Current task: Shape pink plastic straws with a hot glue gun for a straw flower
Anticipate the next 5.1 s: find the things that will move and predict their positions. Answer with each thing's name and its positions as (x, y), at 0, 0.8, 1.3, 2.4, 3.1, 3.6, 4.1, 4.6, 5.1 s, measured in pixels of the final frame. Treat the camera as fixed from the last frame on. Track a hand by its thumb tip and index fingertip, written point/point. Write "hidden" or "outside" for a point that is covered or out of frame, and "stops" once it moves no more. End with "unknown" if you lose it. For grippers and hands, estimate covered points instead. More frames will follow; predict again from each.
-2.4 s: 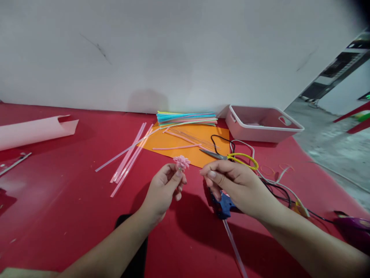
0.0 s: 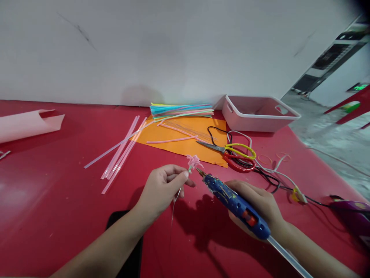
pink straw flower: (194, 163) (187, 162) (183, 158) (194, 160) (200, 168) (197, 172) (198, 176) (198, 176) (198, 172)
blue hot glue gun: (236, 205) (235, 203) (233, 196) (219, 194) (214, 186) (210, 180) stops
left hand: (188, 172)/(187, 179) (185, 174)/(184, 176) (182, 168)/(180, 174) (185, 172)/(183, 178) (193, 182)/(190, 189) (194, 188)/(189, 190) (189, 195)/(187, 194) stops
right hand: (225, 207)/(221, 194) (228, 202)/(225, 193) (230, 197)/(228, 188) (240, 192)/(223, 182) (201, 178)/(202, 180) (197, 181)/(197, 181) (199, 183)/(197, 184) (199, 186)/(197, 186) (200, 181)/(197, 180)

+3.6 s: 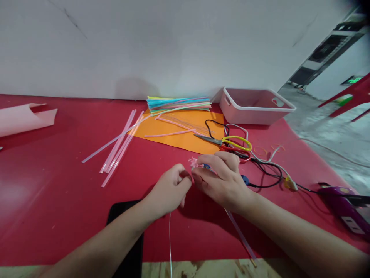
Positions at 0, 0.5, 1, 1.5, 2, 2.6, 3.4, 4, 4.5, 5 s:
pink straw flower: (194, 164) (196, 167) (196, 168) (196, 164) (197, 164) (196, 162) (198, 162) (201, 165) (203, 159) (217, 173)
left hand: (191, 179)/(187, 181) (187, 186)/(185, 184) (186, 186)/(185, 185) (187, 184)/(184, 183) (188, 183)/(186, 182) (188, 181)/(186, 181) (200, 187)/(191, 186) (202, 192)/(199, 188) (199, 177)/(195, 181) (209, 185)/(207, 193)
right hand: (195, 172)/(195, 173) (197, 174)/(195, 175) (197, 177)/(195, 177) (198, 173)/(195, 171) (198, 172)/(196, 170) (200, 170)/(201, 166) (196, 175)/(197, 177) (198, 175)/(202, 186) (197, 176)/(201, 175) (206, 179)/(209, 182)

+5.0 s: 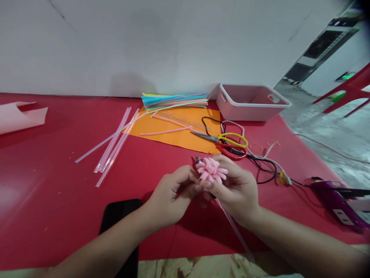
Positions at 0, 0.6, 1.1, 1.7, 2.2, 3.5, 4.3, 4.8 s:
pink straw flower: (211, 171) (201, 166) (200, 175) (198, 185) (219, 76) (238, 122) stops
left hand: (203, 183)/(201, 191) (194, 181)/(193, 185) unknown
right hand: (200, 177)/(203, 180) (193, 197)/(193, 170) (197, 181)/(199, 178) (191, 188)/(191, 199) (241, 99)/(232, 100) unknown

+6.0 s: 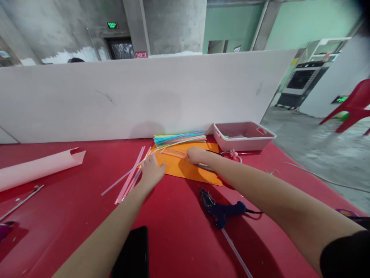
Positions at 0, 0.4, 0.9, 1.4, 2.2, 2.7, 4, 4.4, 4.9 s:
blue hot glue gun: (216, 210) (216, 210) (216, 210) (216, 210) (216, 210) (216, 210) (239, 208) (239, 205) (237, 202)
long pink plastic straw: (176, 155) (171, 146) (181, 197) (180, 268) (191, 224) (187, 228) (181, 247) (177, 254) (181, 223)
left hand: (167, 158)/(163, 152) (165, 159)/(166, 150) (173, 197)/(170, 208) (205, 218)/(203, 224) (211, 218)/(208, 229) (208, 217)/(207, 227) (194, 212)/(192, 217) (188, 216)/(190, 220) (188, 200)/(188, 199)
right hand: (184, 160)/(185, 156) (182, 139)/(178, 141) (201, 183)/(200, 185) (204, 206)/(203, 204) (207, 208)/(212, 205) (209, 198)/(214, 191) (253, 203)/(236, 200) (244, 207)/(232, 198) (247, 203)/(234, 196)

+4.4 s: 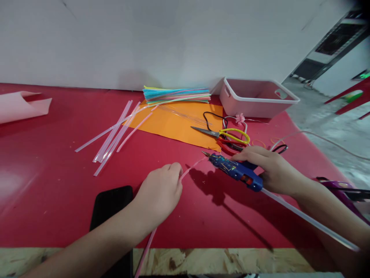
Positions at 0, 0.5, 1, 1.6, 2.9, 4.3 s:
blue hot glue gun: (236, 171) (233, 168) (231, 164) stops
long pink plastic straw: (158, 222) (165, 193) (202, 185) (253, 181) (238, 190) (166, 160)
black smartphone: (112, 222) (112, 222) (112, 222) (112, 222) (112, 237) (116, 235)
left hand: (176, 179)/(178, 182) (178, 163)/(179, 162) (204, 168)/(197, 168) outside/(231, 208) (123, 217)/(115, 193) (160, 137)/(157, 141)
right hand: (241, 173)/(229, 164) (243, 169)/(231, 161) (237, 176)/(225, 169) (242, 160)/(247, 178) (232, 184)/(236, 200) (230, 171)/(227, 172)

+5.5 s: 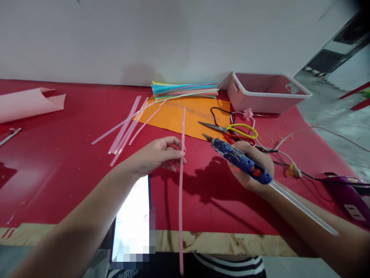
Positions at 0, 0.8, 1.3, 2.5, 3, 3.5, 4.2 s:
blue hot glue gun: (240, 160) (235, 165) (233, 162) (235, 161) (236, 165) (232, 169) (233, 169)
long pink plastic straw: (182, 185) (182, 185) (184, 202) (184, 202) (168, 190) (192, 187) (190, 192)
left hand: (188, 155)/(181, 151) (181, 155)/(182, 155) (156, 153)/(150, 138) (181, 155)/(171, 158) (188, 146)/(187, 147) (195, 150)/(190, 150) (198, 149)/(197, 151)
right hand: (229, 163)/(229, 158) (224, 169)/(221, 163) (225, 166)/(223, 162) (229, 167)/(225, 160) (228, 172)/(224, 163) (225, 177)/(219, 168) (226, 175)/(221, 167)

